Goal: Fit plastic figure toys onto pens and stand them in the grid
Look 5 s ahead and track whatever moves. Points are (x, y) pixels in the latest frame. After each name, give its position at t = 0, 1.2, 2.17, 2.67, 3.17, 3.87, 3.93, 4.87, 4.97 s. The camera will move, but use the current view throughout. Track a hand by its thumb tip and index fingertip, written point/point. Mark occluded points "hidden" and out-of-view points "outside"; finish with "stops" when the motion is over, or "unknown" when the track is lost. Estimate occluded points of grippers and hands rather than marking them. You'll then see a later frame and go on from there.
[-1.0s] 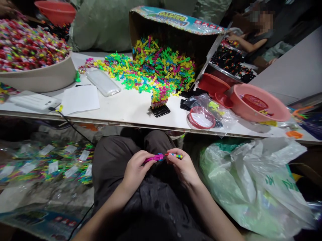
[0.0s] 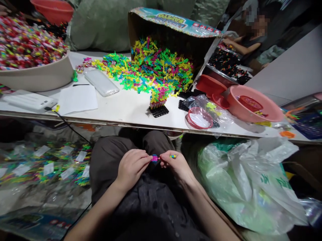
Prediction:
magenta plastic figure toy: (153, 159) (158, 150) (175, 130) (183, 121) (176, 102) (176, 102) (175, 102) (178, 96) (178, 95)
small patterned pen with red end: (169, 157) (169, 150) (174, 136) (176, 130) (171, 107) (169, 106) (169, 105) (170, 104) (170, 103)
left hand: (149, 162)/(152, 159) (155, 151)/(157, 151) (148, 110)/(149, 103) (154, 111)/(147, 102) (154, 114)/(150, 103) stops
right hand: (161, 156)/(161, 159) (164, 145)/(165, 150) unknown

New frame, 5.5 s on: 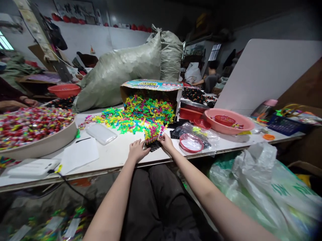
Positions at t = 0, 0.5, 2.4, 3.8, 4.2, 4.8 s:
right hand: (158, 139)/(161, 139) (158, 140)/(161, 139) (166, 163)/(159, 164) (85, 126)/(81, 123) unknown

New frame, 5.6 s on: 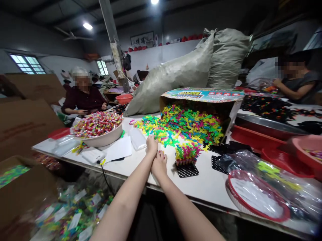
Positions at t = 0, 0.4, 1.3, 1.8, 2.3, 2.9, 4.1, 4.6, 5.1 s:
green plastic figure toy: hidden (125, 173) (124, 211) (144, 218) outside (163, 240) outside outside (156, 233)
small patterned pen with red end: hidden (169, 155) (161, 180) (170, 230) (197, 238) (190, 227) (186, 240) (187, 235) (186, 226)
left hand: (156, 138)/(156, 137) (132, 173)/(134, 171) (128, 210)/(135, 207) (147, 225)/(148, 230) outside/(166, 240) outside/(164, 239) outside/(166, 240) outside/(170, 239) outside/(158, 227)
right hand: (154, 160)/(152, 153) (152, 159)/(150, 153) (158, 184)/(158, 174) (165, 237)/(166, 226) (196, 237)/(191, 236) (192, 225)/(185, 223) (183, 240)/outside (183, 232)/(184, 239) unknown

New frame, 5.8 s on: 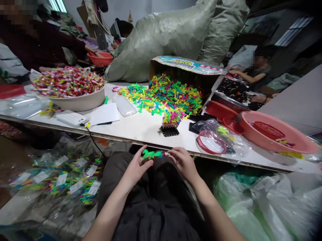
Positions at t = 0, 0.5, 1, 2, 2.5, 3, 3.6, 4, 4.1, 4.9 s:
green plastic figure toy: (152, 155) (182, 129) (193, 123) (178, 120) (176, 121) stops
small patterned pen with red end: (169, 155) (180, 139) (185, 132) (175, 128) stops
left hand: (152, 158)/(146, 146) (123, 161)/(127, 154) (128, 157)/(130, 152) (129, 159)/(133, 154) (138, 151)/(140, 148) (174, 131)/(173, 129) (175, 127)/(172, 126) stops
right hand: (171, 155)/(167, 152) (177, 139)/(177, 138) (182, 134)/(181, 134) (175, 128)/(176, 129) (173, 129)/(174, 129) (173, 130)/(174, 128) (178, 130)/(175, 129) stops

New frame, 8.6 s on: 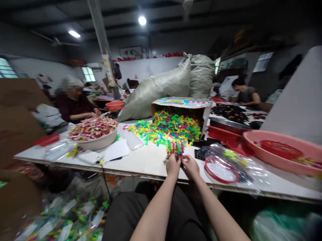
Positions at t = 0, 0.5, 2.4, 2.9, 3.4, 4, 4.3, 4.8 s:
green plastic figure toy: hidden hidden hidden hidden (146, 152) (148, 168) (150, 152) (148, 150)
right hand: (179, 156)/(179, 155) (178, 156)/(179, 156) (176, 158)/(180, 156) (176, 158)/(179, 156) (183, 155)/(183, 159) (188, 173)/(186, 168) (188, 158)/(187, 155) (183, 145)/(182, 144)

